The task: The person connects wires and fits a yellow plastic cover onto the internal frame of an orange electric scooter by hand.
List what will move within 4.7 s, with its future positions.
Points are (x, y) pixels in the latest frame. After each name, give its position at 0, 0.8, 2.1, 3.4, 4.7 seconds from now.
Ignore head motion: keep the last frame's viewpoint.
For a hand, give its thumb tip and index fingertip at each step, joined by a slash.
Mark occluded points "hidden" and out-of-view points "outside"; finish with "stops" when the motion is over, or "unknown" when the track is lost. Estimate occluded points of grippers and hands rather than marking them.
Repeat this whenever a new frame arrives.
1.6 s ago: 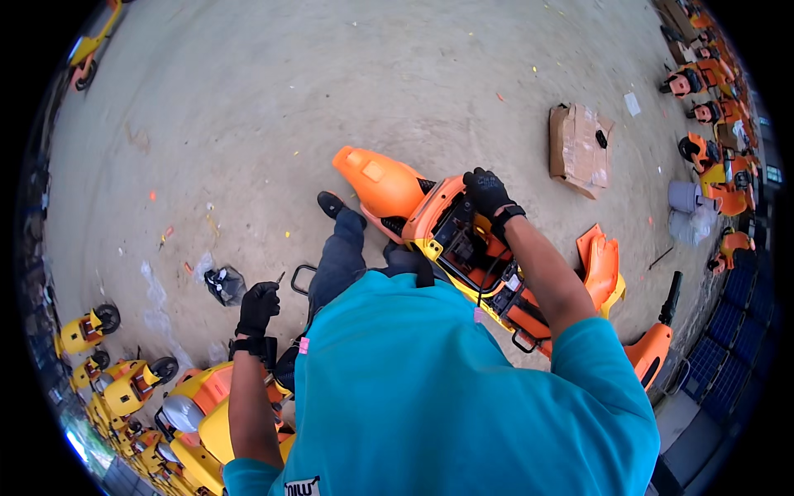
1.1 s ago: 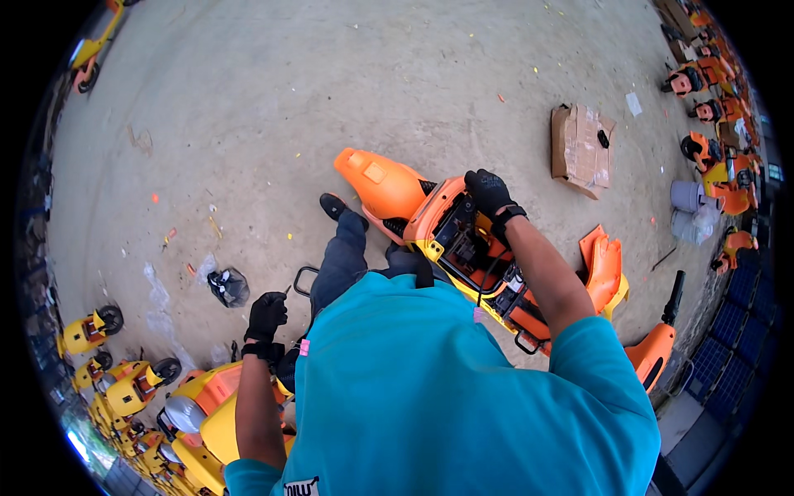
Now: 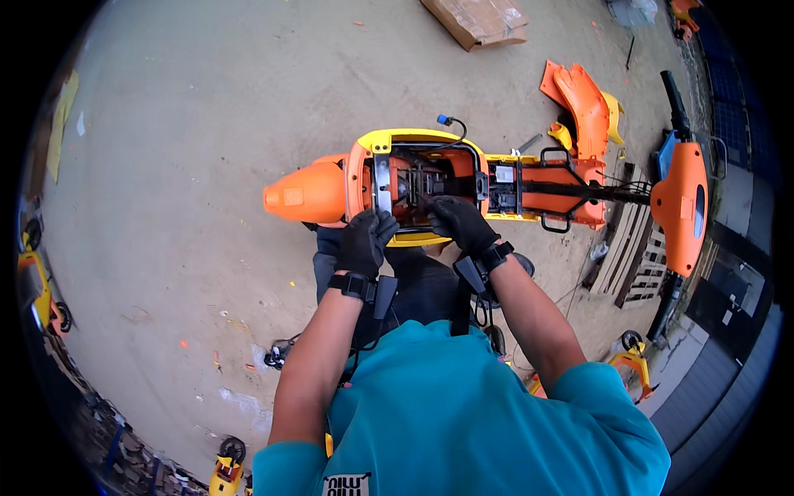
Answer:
small silver ratchet wrench: (373, 206) (370, 188) (385, 179) (375, 182) (368, 183)
thin dark hex key: hidden (435, 220) (393, 195) hidden (389, 207)
left hand: (373, 215)/(376, 211) (382, 200)/(383, 205) (376, 189)/(386, 192) (358, 169)/(352, 147) (372, 194)/(376, 192)
right hand: (435, 212)/(428, 208) (448, 224)/(441, 226) (392, 199)/(386, 205) (377, 202)/(381, 201) (387, 211)/(392, 215)

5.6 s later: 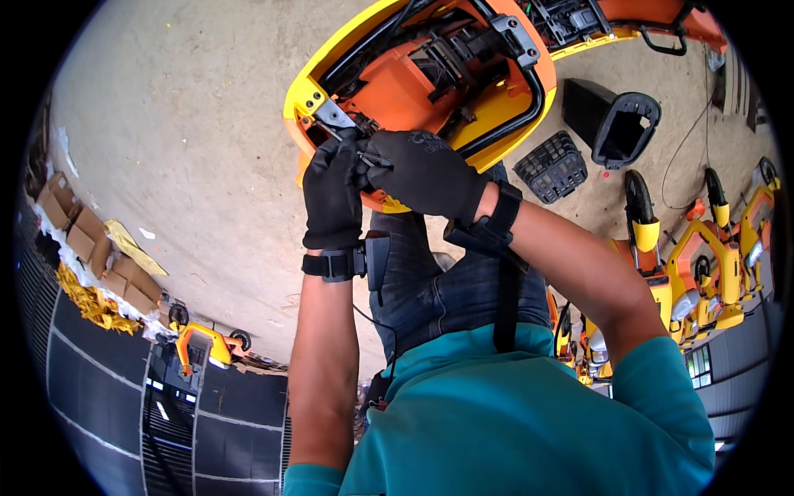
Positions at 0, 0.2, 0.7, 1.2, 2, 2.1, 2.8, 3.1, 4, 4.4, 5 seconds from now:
small silver ratchet wrench: (335, 136) (334, 137) (335, 137) (330, 135) (333, 136) (335, 138) (343, 144) (358, 137) (373, 114) (373, 112) (370, 108)
thin dark hex key: (372, 161) (366, 157) (365, 163) (360, 154) (374, 162) (376, 165) (408, 155) (400, 122) hidden hidden hidden
left hand: (345, 147)/(357, 132) (341, 150)/(353, 132) (343, 149)/(355, 136) (337, 148)/(352, 128) (352, 139)/(358, 150) (363, 144)/(367, 160) (378, 158)/(381, 172) (387, 148)/(385, 159) (403, 130)/(403, 131) (405, 121)/(398, 117) (404, 125)/(384, 105)
right hand: (373, 171)/(380, 156) (367, 172)/(375, 158) (370, 178)/(378, 162) (365, 172)/(371, 150) (380, 171)/(381, 155) (384, 170)/(383, 157) (409, 167)/(415, 146) (413, 135)/(391, 101) (315, 117)/(318, 102) (313, 121)/(317, 101) (322, 115)/(298, 110)

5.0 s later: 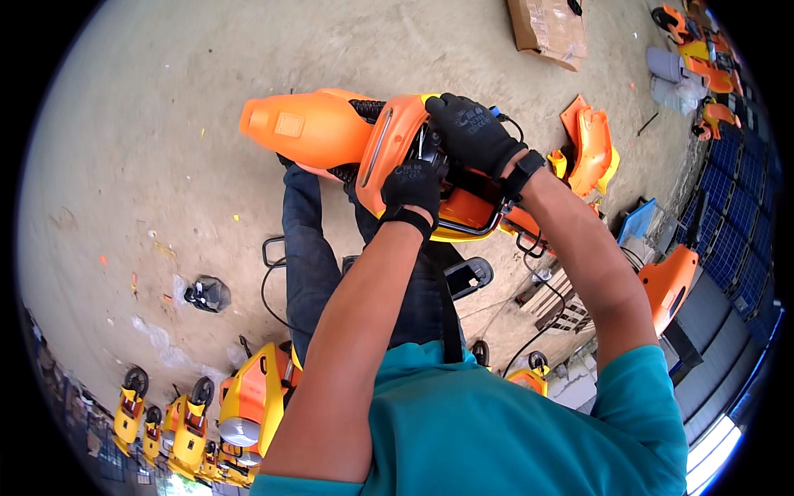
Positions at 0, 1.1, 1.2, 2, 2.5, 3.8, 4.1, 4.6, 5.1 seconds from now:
left hand: (428, 178)/(425, 155) (424, 170)/(427, 139) (425, 171)/(425, 155) (426, 170)/(428, 133) (427, 170)/(430, 135) (427, 167)/(426, 160) stops

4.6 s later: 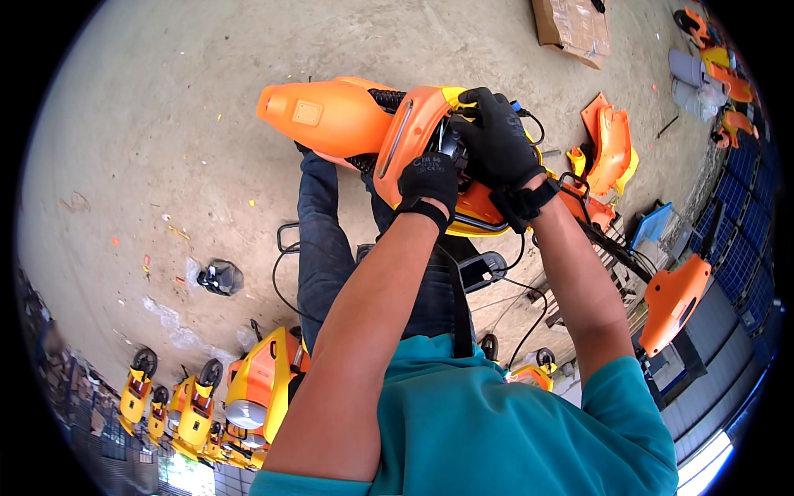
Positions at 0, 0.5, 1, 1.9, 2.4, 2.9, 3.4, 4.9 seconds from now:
left hand: (448, 163)/(445, 152) (452, 162)/(446, 154) (453, 163)/(446, 155) (450, 170)/(441, 170) (452, 167)/(446, 168) (451, 169)/(446, 170) (453, 171)/(446, 170) (451, 167)/(443, 162)
right hand: (464, 118)/(467, 105) (460, 111)/(467, 99) (462, 116)/(466, 105) (468, 111)/(463, 119) (450, 117)/(463, 116) (448, 117)/(459, 114) (449, 115)/(459, 115) (467, 127)/(471, 119)

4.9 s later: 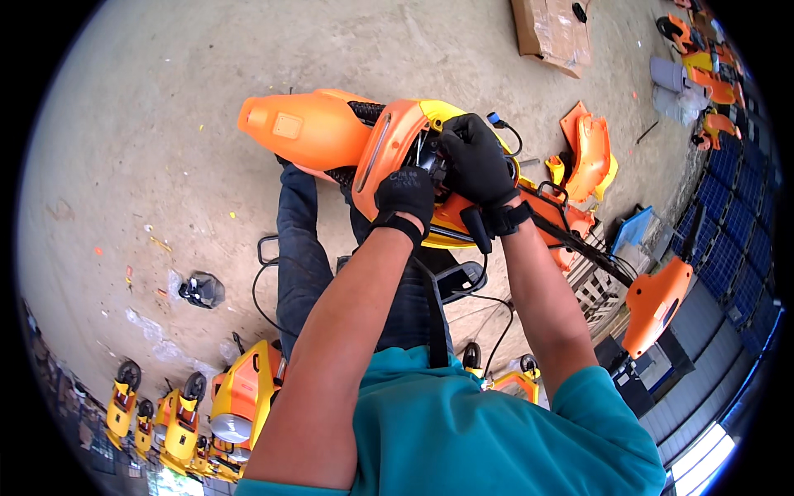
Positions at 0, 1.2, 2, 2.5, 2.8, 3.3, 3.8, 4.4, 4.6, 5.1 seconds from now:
left hand: (428, 181)/(420, 176) (421, 186)/(418, 185) (417, 182)/(417, 178) (421, 183)/(415, 179) (424, 177)/(420, 149) (423, 182)/(417, 179) (418, 182)/(412, 180) stops
right hand: (443, 142)/(448, 133) (428, 139)/(424, 119) (432, 136)/(429, 115) (430, 130)/(434, 111) (437, 133)/(437, 116) (435, 133)/(436, 114) (432, 128)/(439, 113) (437, 126)/(440, 113) (438, 127)/(442, 113) (444, 128)/(447, 120)

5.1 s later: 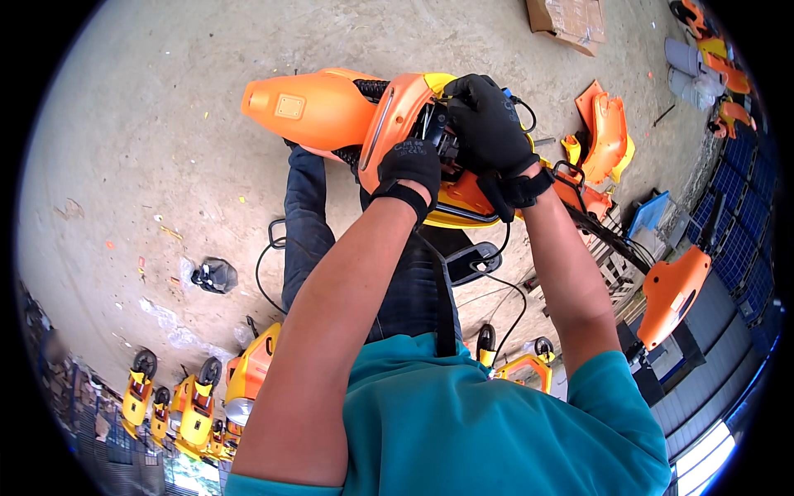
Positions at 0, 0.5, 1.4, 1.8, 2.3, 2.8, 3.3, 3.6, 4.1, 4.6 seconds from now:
small silver ratchet wrench: (426, 128) (425, 128) (416, 144) (406, 190) (309, 144) (263, 148) (305, 192) (337, 257) (313, 227) (444, 162)
thin dark hex key: (443, 100) (452, 106) (447, 109) (422, 212) (398, 303) (418, 292) (421, 283) (420, 303) (414, 303) (357, 330)
left hand: (425, 158)/(421, 161) (425, 161)/(421, 161) (423, 176)/(413, 187) (395, 227)/(391, 234) (282, 173)/(277, 174) (238, 176)/(235, 180) (264, 226)/(293, 196) (314, 301)/(331, 281) (353, 240)/(345, 239) (417, 193)/(423, 182)
right hand: (452, 101)/(455, 92) (459, 116)/(463, 109) (449, 118)/(454, 116) (510, 221)/(508, 219) (415, 296)/(408, 296) (423, 297)/(423, 296) (423, 289)/(423, 284) (404, 317)/(416, 310) (417, 314)/(414, 307) (359, 339)/(354, 334)

